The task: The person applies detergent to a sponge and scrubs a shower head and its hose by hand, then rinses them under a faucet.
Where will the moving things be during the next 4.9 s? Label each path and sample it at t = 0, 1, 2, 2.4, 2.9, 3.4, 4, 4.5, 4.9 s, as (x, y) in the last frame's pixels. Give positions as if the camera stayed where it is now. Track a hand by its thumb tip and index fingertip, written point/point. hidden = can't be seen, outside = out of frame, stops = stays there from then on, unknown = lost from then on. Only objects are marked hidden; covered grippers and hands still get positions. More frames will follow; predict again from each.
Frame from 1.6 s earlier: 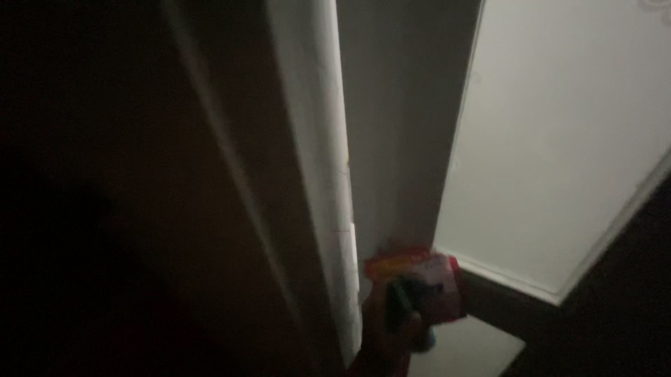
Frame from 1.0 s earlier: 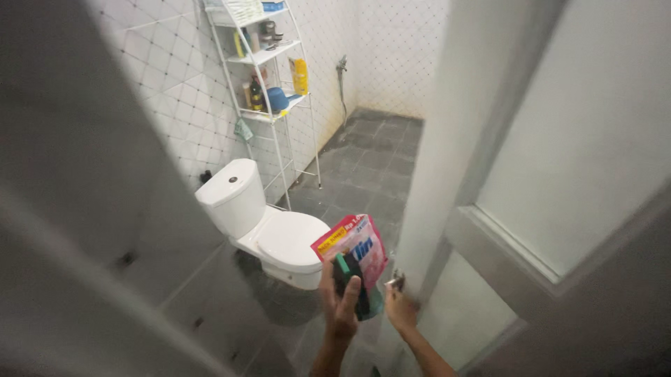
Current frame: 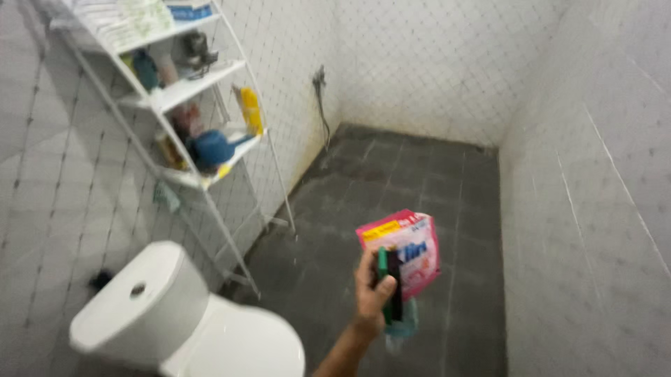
pink detergent pouch: (404, 251) (366, 78) (265, 78) (278, 112) (262, 115) (278, 97) (290, 80) (300, 100) (305, 67)
green scrub brush with black bristles: (390, 285) (359, 94) (259, 92) (239, 81) (271, 96) (278, 99) (276, 105) (292, 99) (296, 98)
light blue cloth: (403, 323) (336, 96) (271, 92) (265, 121) (259, 66) (298, 97) (299, 105) (318, 103) (323, 101)
left hand: (390, 282)/(391, 249) (360, 91)/(361, 87) (245, 87)/(249, 88) (218, 71)/(232, 74) (255, 85)/(252, 84) (265, 90)/(261, 90) (255, 101)/(266, 96) (273, 95)/(283, 89) (278, 93)/(286, 90)
right hand: (447, 316)/(441, 314) (408, 141)/(409, 127) (264, 71)/(253, 70) (276, 101)/(260, 105) (273, 111)/(267, 111) (287, 105)/(277, 106) (297, 83)/(287, 84) (310, 91)/(301, 90) (314, 56)/(308, 50)

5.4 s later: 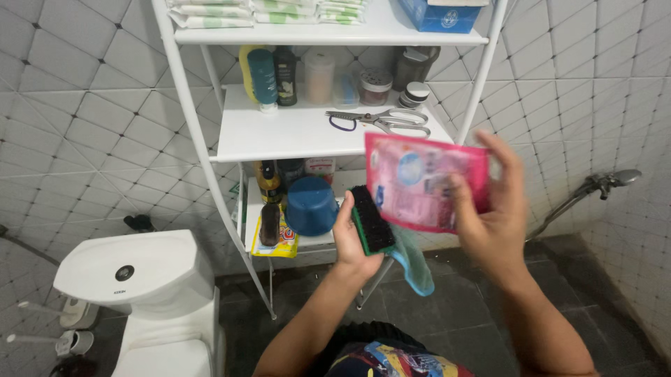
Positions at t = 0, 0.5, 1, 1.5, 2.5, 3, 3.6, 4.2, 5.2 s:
pink detergent pouch: (425, 183) (426, 180) (423, 187) (416, 170) (385, 189) (333, 123) (217, 138) (229, 147) (229, 147)
green scrub brush with black bristles: (370, 220) (370, 219) (367, 218) (367, 220) (327, 216) (213, 248) (143, 238) (189, 241) (456, 270)
light blue cloth: (412, 262) (416, 261) (415, 261) (414, 257) (378, 260) (261, 260) (194, 247) (289, 237) (344, 130)
left hand: (348, 194)/(369, 193) (347, 191)/(372, 186) (342, 194)/(366, 186) (340, 194)/(361, 188) (299, 197)/(324, 188) (174, 233)/(218, 208) (100, 223)/(149, 196) (160, 216)/(204, 206) (437, 231)/(484, 247)
right hand: (459, 176)/(487, 133) (457, 172)/(482, 126) (453, 178)/(473, 129) (441, 160)/(457, 115) (409, 198)/(416, 180) (306, 164)/(302, 142) (216, 171)/(207, 150) (293, 227)/(299, 210) (486, 272)/(450, 264)

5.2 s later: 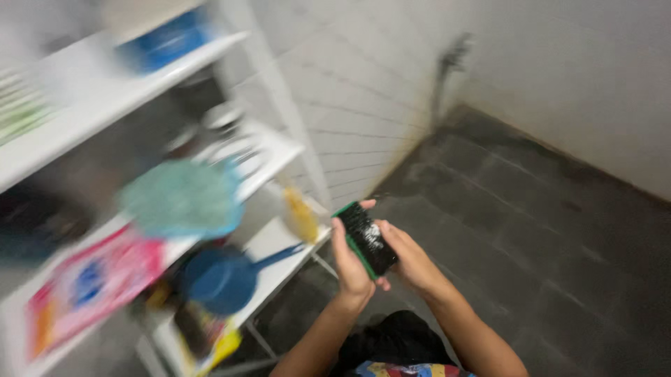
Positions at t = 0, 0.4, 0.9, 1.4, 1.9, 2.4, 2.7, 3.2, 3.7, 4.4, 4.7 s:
green scrub brush with black bristles: (366, 240) (476, 191) (511, 105) (515, 61) (525, 43) (520, 36) (504, 36) (447, 59) (441, 106) (423, 130) (427, 140)
chrome shower head with hose: (461, 47) (461, 47) (461, 47) (436, 6) outside outside outside outside outside (443, 22) (432, 49)
left hand: (330, 222)/(372, 206) (431, 175)/(460, 171) (422, 133)/(411, 129) (414, 110)/(400, 105) (415, 97)/(406, 94) (411, 56)/(402, 46) (434, 40)/(423, 31) (418, 59)/(408, 64) (434, 116)/(425, 124) (433, 125)/(428, 127) (429, 136)/(423, 140)
right hand: (386, 224)/(360, 237) (498, 186)/(471, 187) (529, 99)/(506, 113) (527, 51)/(510, 67) (530, 26)/(518, 46) (525, 21)/(512, 39) (513, 23)/(500, 38) (454, 50)/(441, 65) (444, 98)/(436, 112) (427, 126)/(421, 131) (420, 72)/(417, 72)

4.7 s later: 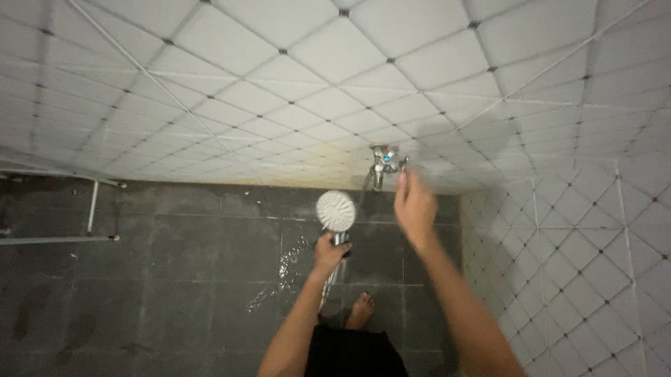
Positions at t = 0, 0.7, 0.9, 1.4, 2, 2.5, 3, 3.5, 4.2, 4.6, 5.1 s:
green scrub brush with black bristles: (344, 245) (343, 226) (342, 225) (333, 227) (348, 231) (244, 206) (138, 369) outside outside outside outside
chrome shower head with hose: (335, 212) (362, 207) (360, 206) (350, 206) (329, 211) (241, 270) outside outside outside outside outside
left hand: (350, 244)/(343, 238) (346, 236)/(342, 231) (348, 236)/(341, 230) (344, 240)/(337, 233) (355, 227)/(336, 226) (305, 253)/(286, 249) (185, 304)/(212, 284) (161, 360)/(147, 320) outside/(46, 371) outside outside
right hand: (394, 184)/(397, 178) (373, 183)/(372, 178) (368, 177)/(363, 169) (390, 164)/(391, 153) (353, 207)/(338, 205) (243, 222)/(246, 183) (156, 356)/outside outside outside outside outside

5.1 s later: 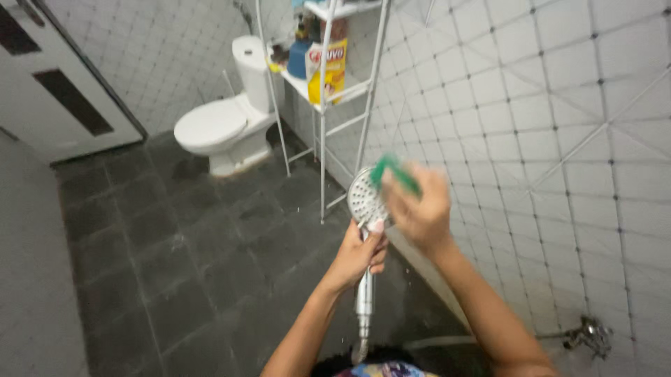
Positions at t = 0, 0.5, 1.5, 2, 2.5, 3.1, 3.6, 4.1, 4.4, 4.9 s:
green scrub brush with black bristles: (396, 177) (409, 169) (343, 206) (322, 193) (340, 188) (300, 203) (306, 239) (321, 193) (314, 224) (321, 171)
chrome shower head with hose: (372, 199) (385, 215) (319, 227) (309, 222) (315, 200) (322, 196) (309, 200) (303, 198) (308, 196) (306, 192)
left hand: (382, 226)/(377, 215) (380, 243)/(374, 217) (304, 247)/(295, 205) (328, 241)/(325, 231) (293, 211)/(330, 239) (286, 218)/(337, 231) (274, 221)/(327, 237) (269, 211)/(321, 240) (268, 208)/(323, 234) (272, 205)/(324, 238)
right hand: (380, 198)/(379, 176) (396, 195)/(401, 173) (333, 224)/(334, 196) (316, 205)/(316, 177) (325, 209)/(321, 186) (309, 216)/(300, 200) (304, 255)/(290, 236) (309, 213)/(296, 201) (310, 233)/(296, 223) (317, 198)/(305, 181)

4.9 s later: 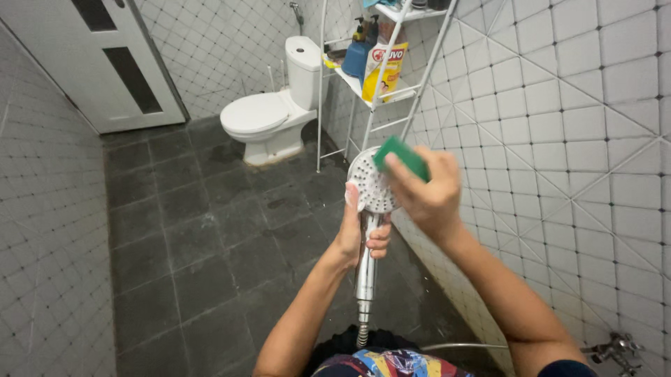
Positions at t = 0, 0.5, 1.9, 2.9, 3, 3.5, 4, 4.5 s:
green scrub brush with black bristles: (402, 161) (389, 200) (440, 186) (416, 152) (399, 180) (421, 169) (399, 184) (428, 161)
chrome shower head with hose: (374, 181) (373, 185) (393, 204) (392, 190) (404, 170) (400, 198) (421, 176) (404, 196)
left hand: (343, 188)/(383, 224) (355, 204)/(380, 218) (403, 238)/(381, 199) (376, 196)/(387, 184) (376, 194)/(383, 177) (409, 236)/(392, 190) (415, 233)/(392, 185) (407, 236)/(383, 193)
right hand: (391, 184)/(389, 167) (388, 203)/(388, 187) (427, 194)/(442, 169) (403, 182)/(407, 155) (395, 192)/(396, 169) (403, 193)/(403, 169) (402, 197)/(399, 175) (414, 183)/(418, 155)

